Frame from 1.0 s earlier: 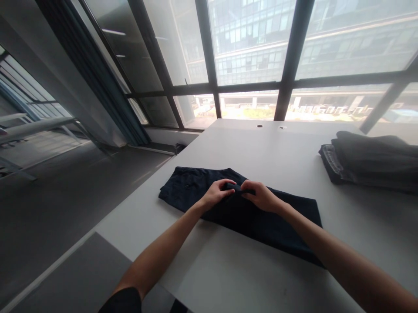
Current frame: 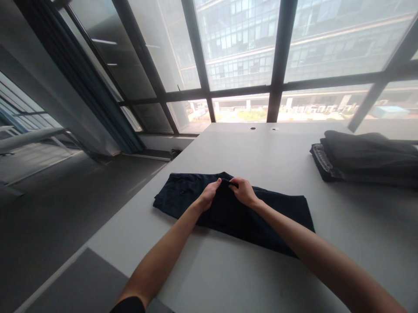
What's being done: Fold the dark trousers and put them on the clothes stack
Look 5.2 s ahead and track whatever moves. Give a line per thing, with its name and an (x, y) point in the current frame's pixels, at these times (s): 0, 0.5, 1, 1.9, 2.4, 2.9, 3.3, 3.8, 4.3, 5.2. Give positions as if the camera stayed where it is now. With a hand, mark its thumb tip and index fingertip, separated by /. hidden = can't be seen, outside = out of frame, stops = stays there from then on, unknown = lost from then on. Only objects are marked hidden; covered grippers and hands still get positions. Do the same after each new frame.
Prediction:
dark navy trousers: (233, 209) (234, 209) (220, 207) (217, 207) (217, 206) (270, 205) stops
left hand: (222, 179)/(227, 186) (227, 189)/(227, 187) (186, 178)/(188, 175) (175, 181)/(175, 182) (172, 182)/(172, 181) (204, 195)/(208, 184) (213, 196)/(216, 184) (254, 198)/(253, 186) unknown
right hand: (230, 185)/(228, 185) (246, 181)/(243, 179) (256, 207)/(249, 196) (247, 225)/(240, 204) (246, 219)/(239, 203) (230, 209)/(229, 193) (241, 211)/(239, 196) (289, 217)/(282, 200) (292, 205)/(291, 190) (311, 201)/(317, 189)

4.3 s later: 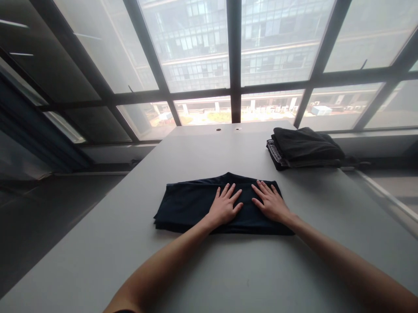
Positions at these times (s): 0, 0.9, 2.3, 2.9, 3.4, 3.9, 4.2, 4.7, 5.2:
dark navy trousers: (222, 205) (222, 205) (222, 205) (226, 206) (198, 208) (194, 206) stops
right hand: (253, 199)/(252, 186) (268, 192)/(272, 180) (274, 191)/(279, 189) (273, 197)/(274, 192) (224, 173)/(230, 171) (181, 186)/(186, 179) (186, 182)/(190, 175) (192, 178)/(194, 174) (190, 182)/(186, 186)

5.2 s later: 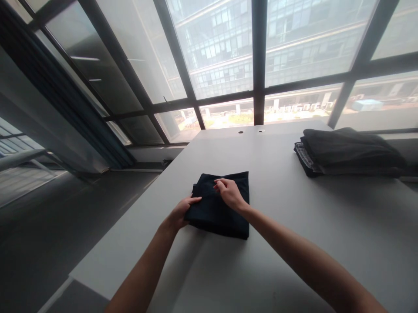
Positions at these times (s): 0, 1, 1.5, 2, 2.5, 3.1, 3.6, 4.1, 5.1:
left hand: (203, 199)/(206, 192) (216, 197)/(215, 186) unknown
right hand: (217, 182)/(213, 186) (224, 193)/(229, 180) (226, 193)/(238, 178) (216, 213)/(220, 195) (218, 214)/(220, 198) (240, 191)/(242, 193) (233, 190)/(233, 191) (250, 196)/(247, 188) unknown

